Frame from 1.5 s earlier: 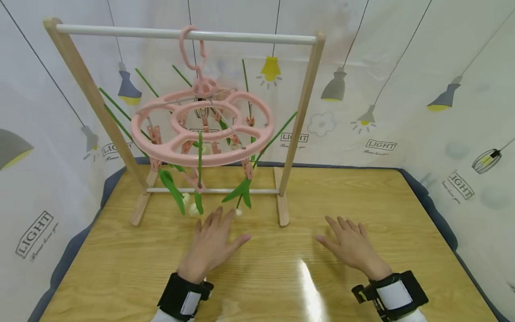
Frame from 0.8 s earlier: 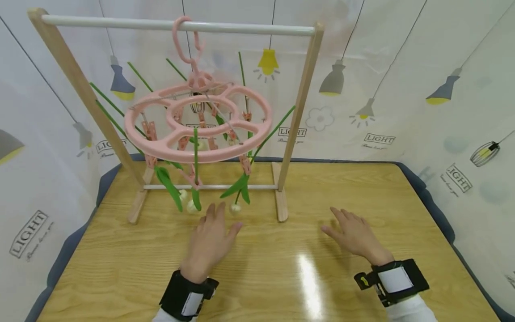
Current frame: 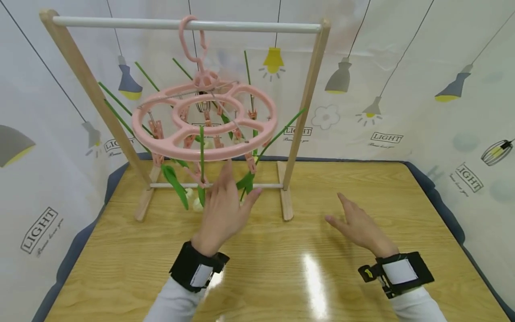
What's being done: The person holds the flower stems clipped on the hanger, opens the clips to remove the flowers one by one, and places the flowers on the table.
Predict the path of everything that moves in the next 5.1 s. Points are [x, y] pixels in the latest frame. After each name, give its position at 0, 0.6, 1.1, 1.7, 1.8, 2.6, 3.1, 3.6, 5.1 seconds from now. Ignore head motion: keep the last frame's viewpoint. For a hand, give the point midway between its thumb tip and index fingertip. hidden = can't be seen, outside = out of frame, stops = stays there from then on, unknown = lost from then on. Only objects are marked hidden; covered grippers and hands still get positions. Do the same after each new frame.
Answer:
white artificial tulip: [258, 159] [258, 159] [249, 171] [254, 174] stops
left hand: [247, 170] [259, 162] [248, 171] [254, 177] [254, 177] [259, 166] [254, 161] [256, 167] [255, 166]
right hand: [330, 201] [317, 205] [306, 202] [288, 167] [288, 164] [287, 147] [281, 149] [282, 146] [272, 154]

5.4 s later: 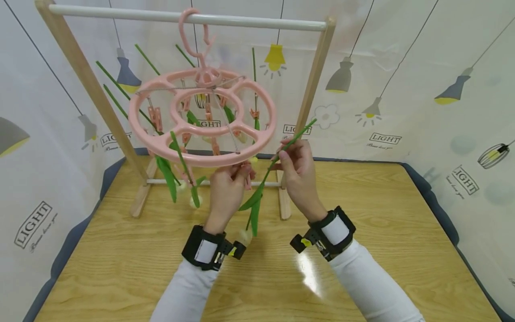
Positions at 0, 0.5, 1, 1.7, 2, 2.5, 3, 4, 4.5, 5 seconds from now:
white artificial tulip: [266, 174] [292, 167] [310, 164] [335, 163] [347, 164] [364, 181] [371, 198] [361, 220] [357, 224] [358, 224]
right hand: [281, 147] [304, 139] [321, 133] [340, 128] [348, 128] [360, 147] [360, 165] [352, 186] [346, 193] [345, 196]

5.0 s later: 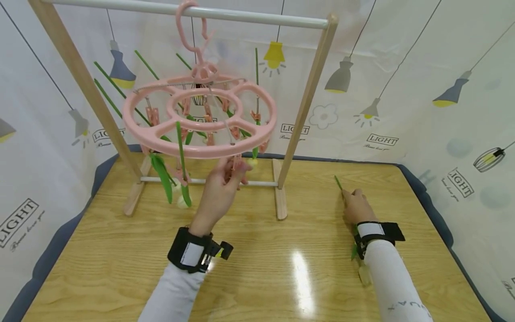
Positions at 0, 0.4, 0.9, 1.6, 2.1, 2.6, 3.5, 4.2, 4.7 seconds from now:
white artificial tulip: [183, 165] [183, 165] [183, 165] [193, 164] [213, 166] [225, 170] [245, 176] [249, 178] [253, 176]
left hand: [248, 162] [241, 166] [220, 184] [178, 156] [207, 163] [219, 171] [241, 173] [246, 173] [250, 173]
right hand: [342, 197] [341, 196] [343, 195] [346, 183] [342, 177] [341, 179] [320, 167] [285, 150] [280, 154]

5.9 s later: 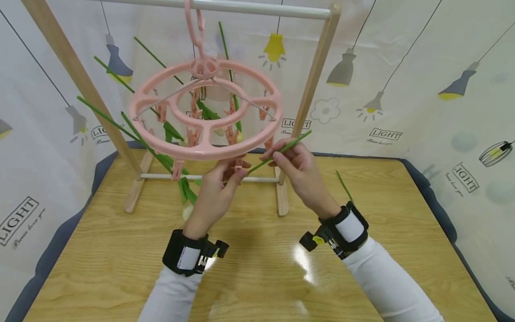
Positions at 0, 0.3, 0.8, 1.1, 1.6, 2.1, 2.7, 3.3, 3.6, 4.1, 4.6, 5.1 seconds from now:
white artificial tulip: [250, 171] [251, 171] [250, 175] [250, 174] [249, 174] [253, 177] [285, 169] [318, 158] [338, 157] [360, 159] [378, 166] [392, 179]
left hand: [248, 162] [247, 167] [247, 166] [247, 164] [245, 165] [241, 167] [238, 167] [237, 169] stops
right hand: [273, 152] [278, 144] [279, 144] [276, 146] [272, 144] [273, 146] [302, 135] [329, 122] [346, 116] [362, 116] [373, 124] [384, 137]

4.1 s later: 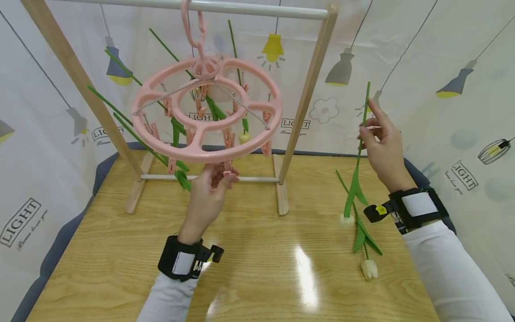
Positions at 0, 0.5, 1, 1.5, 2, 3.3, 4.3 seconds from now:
white artificial tulip: [358, 157] [376, 165] [390, 177] [392, 194] [381, 206] [363, 219] [352, 197]
right hand: [360, 116] [371, 123] [383, 136] [378, 153] [373, 169] [352, 187] [343, 178]

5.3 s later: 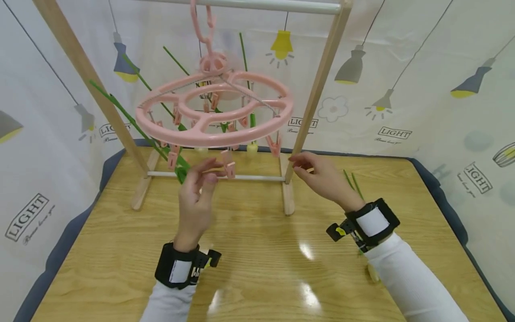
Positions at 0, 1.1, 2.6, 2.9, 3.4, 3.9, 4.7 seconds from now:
white artificial tulip: [166, 156] [177, 160] [209, 166] [215, 168] [219, 164] stops
left hand: [219, 165] [182, 163] [224, 166] [230, 167] [235, 163] [241, 169] [227, 152]
right hand: [291, 164] [278, 169] [277, 176] [277, 175] [277, 171] [275, 173] [273, 173]

